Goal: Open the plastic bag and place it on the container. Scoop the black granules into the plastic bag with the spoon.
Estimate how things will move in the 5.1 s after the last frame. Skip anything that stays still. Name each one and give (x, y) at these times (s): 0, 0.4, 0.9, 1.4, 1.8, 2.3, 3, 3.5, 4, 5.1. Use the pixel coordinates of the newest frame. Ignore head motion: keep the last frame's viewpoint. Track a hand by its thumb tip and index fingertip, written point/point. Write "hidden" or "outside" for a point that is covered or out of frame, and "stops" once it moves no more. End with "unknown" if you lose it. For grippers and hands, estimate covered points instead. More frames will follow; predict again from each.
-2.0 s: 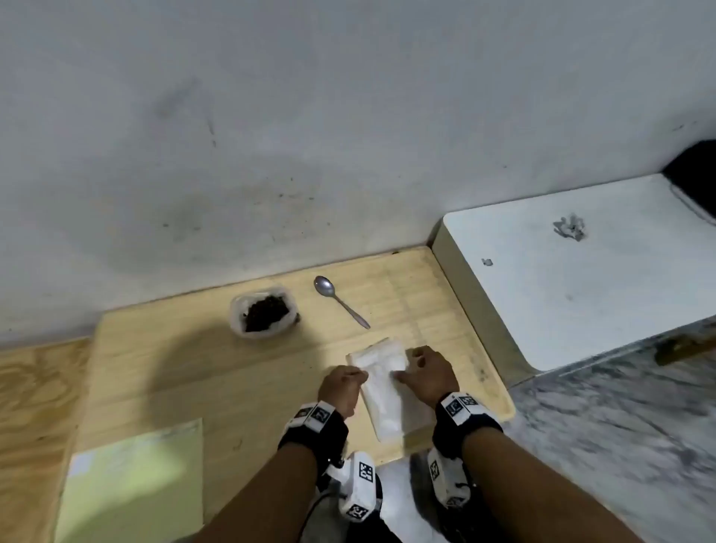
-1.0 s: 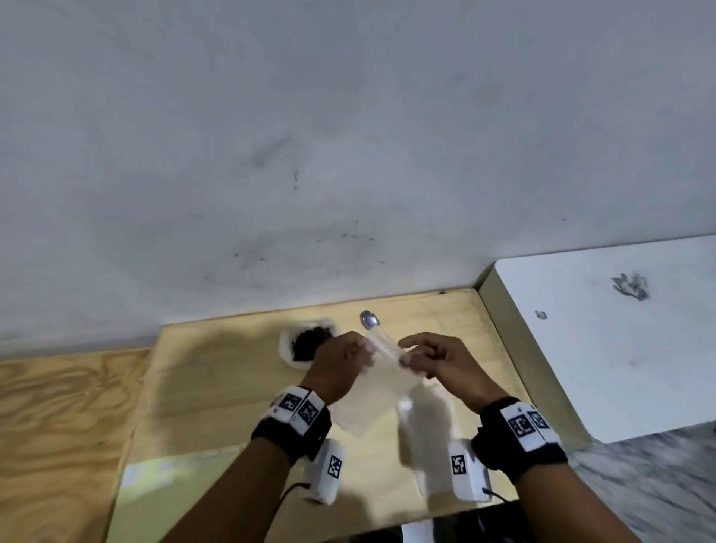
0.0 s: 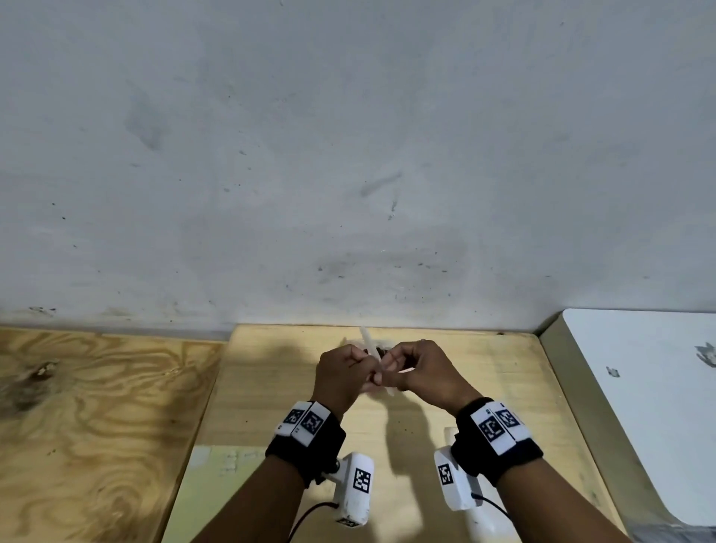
clear plastic zip bag: (374, 356) (381, 376) (383, 379) (364, 376) (347, 379) (333, 386) (346, 372) (342, 370) (342, 378) (345, 369)
metal spoon: (435, 359) (435, 359) (435, 359) (435, 359) (435, 359) (435, 359) (437, 361) (440, 352) (410, 343) (408, 347)
left hand: (371, 367)/(371, 369) (372, 365)/(369, 383) (380, 369)/(361, 388) (379, 417)/(370, 342) (361, 416)/(355, 342) (362, 387)/(346, 367) (374, 358)/(357, 353) (368, 365)/(357, 353) (371, 364)/(353, 354) (371, 367)/(348, 350)
right hand: (375, 378)/(382, 371) (387, 378)/(390, 380) (401, 371)/(379, 376) (356, 387)/(365, 372) (364, 379)/(346, 374) (407, 381)/(403, 379) (447, 384)/(452, 387) (457, 371)/(455, 375) (421, 335)/(426, 342) (422, 346)/(427, 348)

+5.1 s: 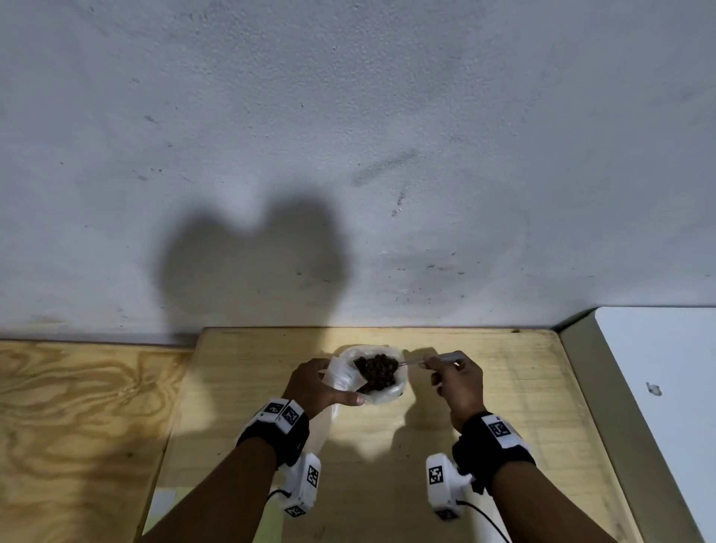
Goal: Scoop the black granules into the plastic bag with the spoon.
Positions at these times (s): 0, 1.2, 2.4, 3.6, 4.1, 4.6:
metal spoon: (412, 362) (387, 347) (404, 357) (402, 358) (391, 379) (404, 365)
right hand: (429, 362)/(435, 365) (398, 345)/(415, 350) (422, 356)/(426, 362) (415, 358)/(431, 373) (397, 381)/(412, 389) (415, 367)/(422, 372)

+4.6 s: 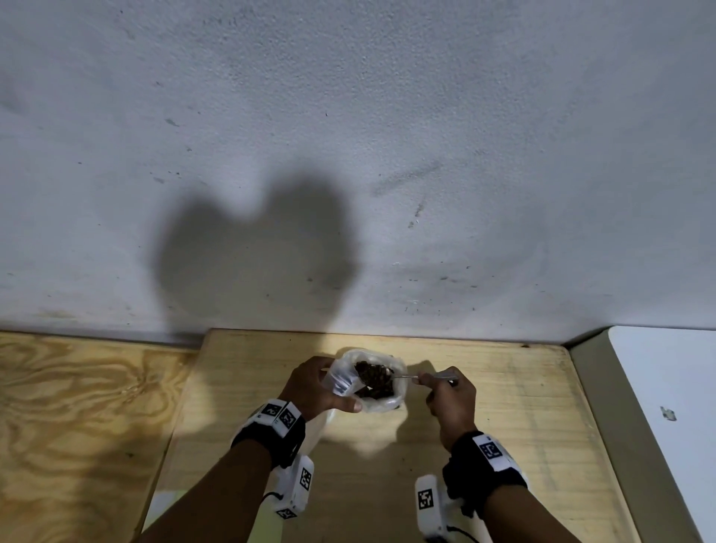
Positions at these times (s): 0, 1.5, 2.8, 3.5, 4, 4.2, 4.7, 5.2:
clear plastic zip bag: (330, 403) (333, 406) (361, 370) (375, 379) (377, 387) (375, 370) (374, 370) (386, 377)
left hand: (363, 408)/(340, 366) (367, 406)/(343, 366) (336, 333)/(339, 337) (350, 339)/(354, 350) (352, 346)/(355, 345) (348, 346)/(351, 347) (360, 344)/(359, 350) (368, 344)/(371, 351)
right hand: (422, 379)/(428, 385) (427, 368)/(435, 373) (398, 341)/(392, 341) (401, 341)/(406, 343) (402, 345)/(403, 349) (398, 345)/(400, 349) (391, 341)/(401, 357) (416, 341)/(426, 358)

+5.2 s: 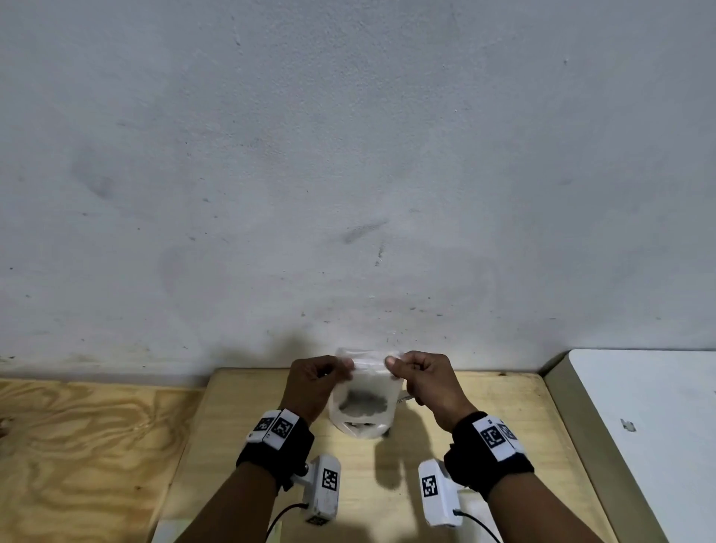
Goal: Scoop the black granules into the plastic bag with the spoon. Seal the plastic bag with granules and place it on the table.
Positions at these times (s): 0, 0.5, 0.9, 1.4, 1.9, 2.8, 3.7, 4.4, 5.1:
clear plastic zip bag: (366, 390) (380, 426) (355, 532) outside outside stops
clear plastic zip bag: hidden hidden outside outside outside (481, 533) (333, 406) (353, 411) (356, 412)
left hand: (350, 363)/(352, 368) (358, 407)/(344, 385) (328, 540)/(336, 521) outside outside (448, 498)/(440, 477) (335, 397)/(326, 410) (347, 389)/(336, 413) (364, 447)/(357, 360)
right hand: (388, 358)/(398, 372) (406, 418)/(410, 413) outside/(370, 522) outside outside/(521, 533) (510, 531)/(517, 528) (338, 428)/(337, 418) (371, 386)/(378, 390) (371, 406)/(357, 398)

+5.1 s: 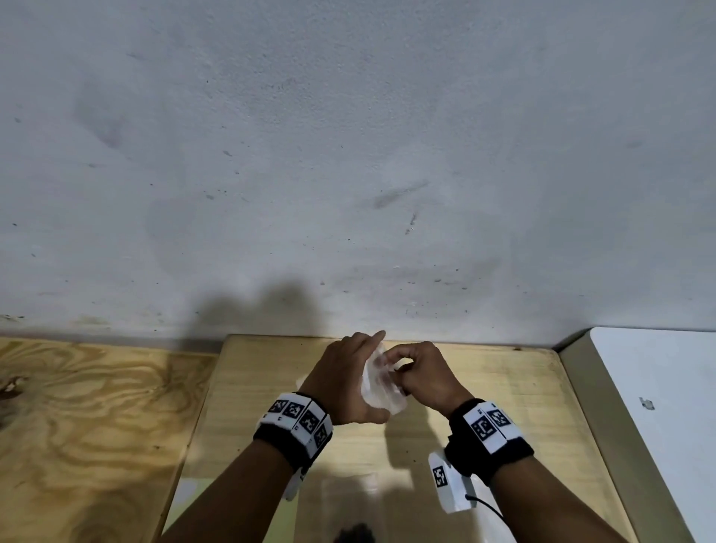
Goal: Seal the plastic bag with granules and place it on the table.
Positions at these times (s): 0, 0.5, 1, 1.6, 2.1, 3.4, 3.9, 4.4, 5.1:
clear plastic zip bag: (378, 383) (376, 377) (371, 378) (342, 393) (344, 385) (340, 394) stops
metal spoon: hidden hidden hidden (403, 375) (411, 362) (408, 362) (395, 372) (414, 373) (405, 372)
left hand: (388, 418)/(381, 332) (381, 411)/(382, 334) (385, 417)/(377, 344) (371, 393)/(350, 365) (371, 384)/(356, 375) (361, 400)/(349, 369) (363, 398)/(351, 372) (364, 399)/(351, 370) (362, 397)/(345, 361)
right hand: (393, 377)/(380, 370) (375, 385)/(371, 371) (368, 388)/(367, 365) (423, 369)/(445, 364) (424, 362)/(432, 366) (430, 364)/(438, 370) (410, 380)/(425, 387) (426, 374)/(432, 380) (417, 379)/(433, 382)

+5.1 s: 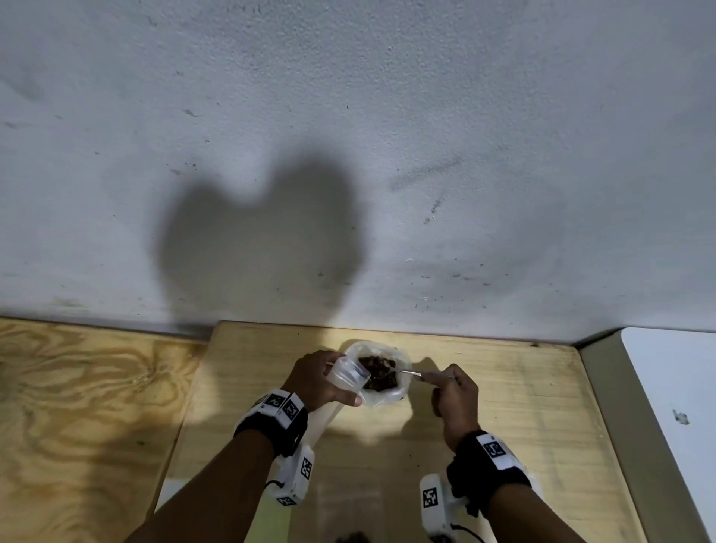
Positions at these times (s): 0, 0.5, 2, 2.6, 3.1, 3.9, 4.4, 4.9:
clear plastic zip bag: (336, 397) (335, 395) (334, 394) (332, 393) (335, 393) (357, 379) (369, 367) (377, 382)
left hand: (363, 402)/(345, 357) (365, 399)/(346, 357) (358, 401)/(343, 353) (362, 398)/(343, 353) (364, 397)/(344, 352) (380, 409)/(369, 348) (340, 328)/(339, 335) (360, 341)/(347, 351)
right hand: (425, 381)/(443, 387) (427, 384)/(449, 399) (426, 381)/(447, 388) (427, 385)/(451, 402) (430, 384)/(446, 399) (372, 372)/(367, 382) (405, 332)/(399, 336) (397, 346)/(419, 366)

